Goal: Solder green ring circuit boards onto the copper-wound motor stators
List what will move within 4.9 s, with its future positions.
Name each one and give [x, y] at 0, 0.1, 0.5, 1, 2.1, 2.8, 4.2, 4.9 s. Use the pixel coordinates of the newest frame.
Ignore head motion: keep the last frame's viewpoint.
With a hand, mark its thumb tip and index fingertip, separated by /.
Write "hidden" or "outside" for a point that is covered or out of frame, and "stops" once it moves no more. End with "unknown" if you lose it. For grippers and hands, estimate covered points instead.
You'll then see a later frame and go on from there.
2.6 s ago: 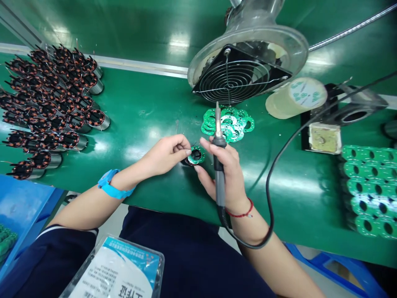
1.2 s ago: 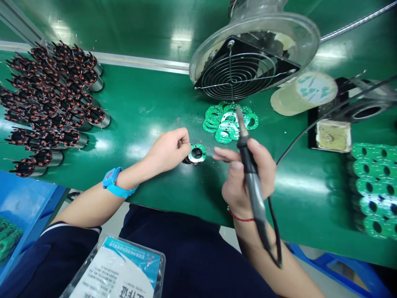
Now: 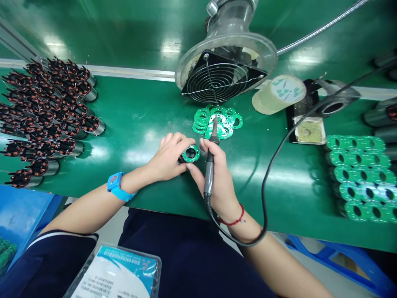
soldering iron: [210, 164] [209, 162] [209, 161] [259, 147] [294, 137] [246, 152] [253, 174] [249, 172]
copper-wound stator with green board: [189, 154] [191, 155] [195, 152] [204, 155] [171, 13] stops
copper-wound stator: hidden hidden hidden hidden hidden [174, 147] [181, 148] [182, 150]
left hand: [190, 162]/[195, 147] [189, 162]/[199, 145] [188, 162]/[192, 144] [195, 171]/[199, 136] [136, 86]/[128, 72] [170, 160]/[168, 134] [182, 157]/[192, 139] [182, 158]/[194, 141]
right hand: [187, 165]/[201, 141] [188, 161]/[199, 139] [190, 157]/[201, 140] [232, 139]/[246, 117] [275, 123]/[279, 102] [226, 149]/[229, 135] [227, 164]/[221, 155] [228, 163]/[221, 156]

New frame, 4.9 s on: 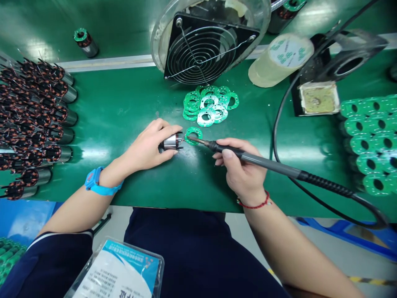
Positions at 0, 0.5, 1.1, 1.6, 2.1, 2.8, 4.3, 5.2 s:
soldering iron: [245, 156] [245, 157] [247, 164] [251, 164] [249, 162] [245, 165] [237, 180] [242, 177]
right hand: [221, 149]/[215, 143] [223, 151]/[217, 145] [223, 157]/[217, 153] [228, 159]/[224, 152] [225, 155]/[222, 149] [220, 159]/[223, 151] [213, 167]/[211, 164] [219, 163]/[219, 158]

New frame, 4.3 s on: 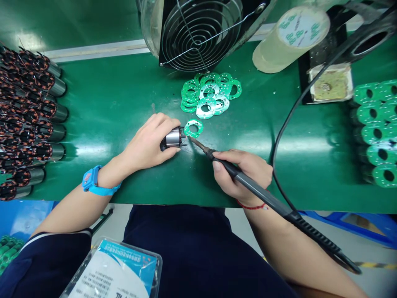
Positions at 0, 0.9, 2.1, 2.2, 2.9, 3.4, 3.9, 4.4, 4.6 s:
soldering iron: [239, 175] [245, 172] [206, 150] [201, 151] [220, 143] [186, 136] [202, 151] [205, 148] [209, 150]
copper-wound stator: [174, 137] [175, 139] [173, 141] [175, 141] [182, 140] [178, 133] [180, 140] stops
green ring circuit board: hidden hidden hidden hidden [204, 138] [179, 127] [182, 137] [181, 143] [183, 138]
left hand: [176, 147]/[182, 129] [175, 146]/[182, 130] [171, 146]/[178, 138] [168, 146]/[172, 146] [169, 146]/[171, 154] [175, 136]/[179, 128] [191, 143]/[188, 130] [181, 150]/[190, 138] [186, 144]/[192, 130]
right hand: [213, 162]/[211, 159] [219, 158]/[220, 152] [177, 151]/[192, 122] [177, 153]/[189, 125] [193, 147]/[202, 115] [175, 130]/[171, 114] [195, 146]/[184, 122] [191, 144]/[192, 124] [191, 144]/[194, 125]

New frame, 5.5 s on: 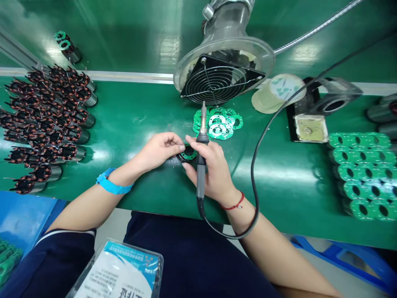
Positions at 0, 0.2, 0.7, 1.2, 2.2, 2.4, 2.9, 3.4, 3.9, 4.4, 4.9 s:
soldering iron: [201, 164] [204, 167] [234, 171] [231, 164] [201, 168] [205, 171] [234, 169] [237, 166] [208, 159] [206, 163] [202, 171]
left hand: [187, 148]/[181, 149] [182, 147]/[180, 148] [180, 143]/[178, 145] [180, 143]/[179, 146] [183, 149]/[181, 151] [180, 148]/[179, 150] [178, 148]/[178, 149] [177, 147]/[178, 149] [183, 155]/[180, 145] [181, 150]/[181, 151] [175, 145]/[177, 148]
right hand: [184, 163]/[186, 143] [188, 160]/[187, 146] [215, 169]/[210, 158] [214, 161]/[217, 143] [187, 162]/[182, 145] [190, 161]/[185, 145] [222, 166]/[213, 155] [221, 164]/[221, 147] [187, 160]/[195, 132] [186, 163]/[190, 140] [188, 163]/[183, 146]

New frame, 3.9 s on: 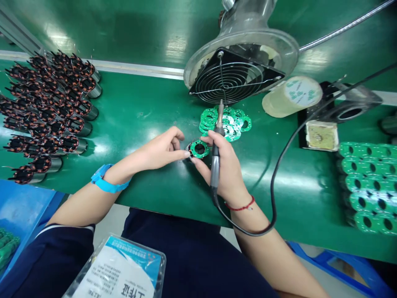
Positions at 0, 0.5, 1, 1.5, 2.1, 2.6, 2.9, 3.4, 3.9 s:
soldering iron: [215, 160] [213, 164] [208, 172] [206, 165] [242, 175] [236, 178] [236, 165] [216, 164] [211, 163]
copper-wound stator: [197, 151] [192, 154] [188, 153] [190, 152] [190, 152] [189, 153] [190, 152] [192, 150] [194, 150]
green ring circuit board: [199, 149] [194, 152] [191, 151] [192, 150] [192, 150] [191, 151] [192, 150] [193, 149] [196, 148]
left hand: [188, 154]/[185, 144] [186, 149]/[186, 150] [181, 143]/[182, 146] [185, 142]/[182, 145] [181, 141]/[182, 144] [181, 141]/[182, 143] [182, 140]/[182, 143] [191, 163]/[197, 142] [191, 160]/[204, 139]
right hand: [192, 160]/[204, 131] [191, 162]/[199, 139] [194, 163]/[190, 145] [186, 162]/[195, 136] [229, 169]/[222, 155] [217, 171]/[215, 159] [218, 155]/[224, 135] [196, 158]/[207, 137] [189, 160]/[205, 137]

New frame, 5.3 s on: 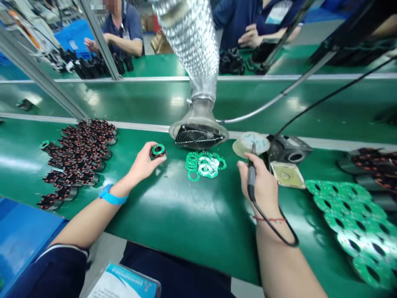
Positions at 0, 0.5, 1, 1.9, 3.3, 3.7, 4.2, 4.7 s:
soldering iron: [251, 174] [263, 176] [268, 182] [198, 185] [218, 211] [216, 210] [215, 213] [213, 208]
copper-wound stator: [158, 151] [171, 119] [135, 126] stops
copper-wound stator: hidden hidden [113, 141] [166, 176] [172, 179] [172, 180] [172, 180] [174, 183]
green ring circuit board: [158, 149] [171, 113] [147, 121] stops
green ring circuit board: [194, 175] [194, 175] [194, 175] [191, 175] [186, 181] stops
left hand: [164, 157]/[159, 146] [176, 124]/[168, 115] [124, 148]/[121, 145] [172, 187]/[171, 170] [171, 186]/[179, 174] [171, 185]/[179, 174] [170, 184]/[179, 175] [177, 194]/[176, 175]
right hand: [239, 161]/[243, 153] [246, 166]/[250, 151] [252, 171]/[258, 152] [190, 185]/[190, 173] [203, 204]/[202, 196] [201, 202]/[200, 195] [201, 206]/[201, 196] [199, 199]/[200, 186]

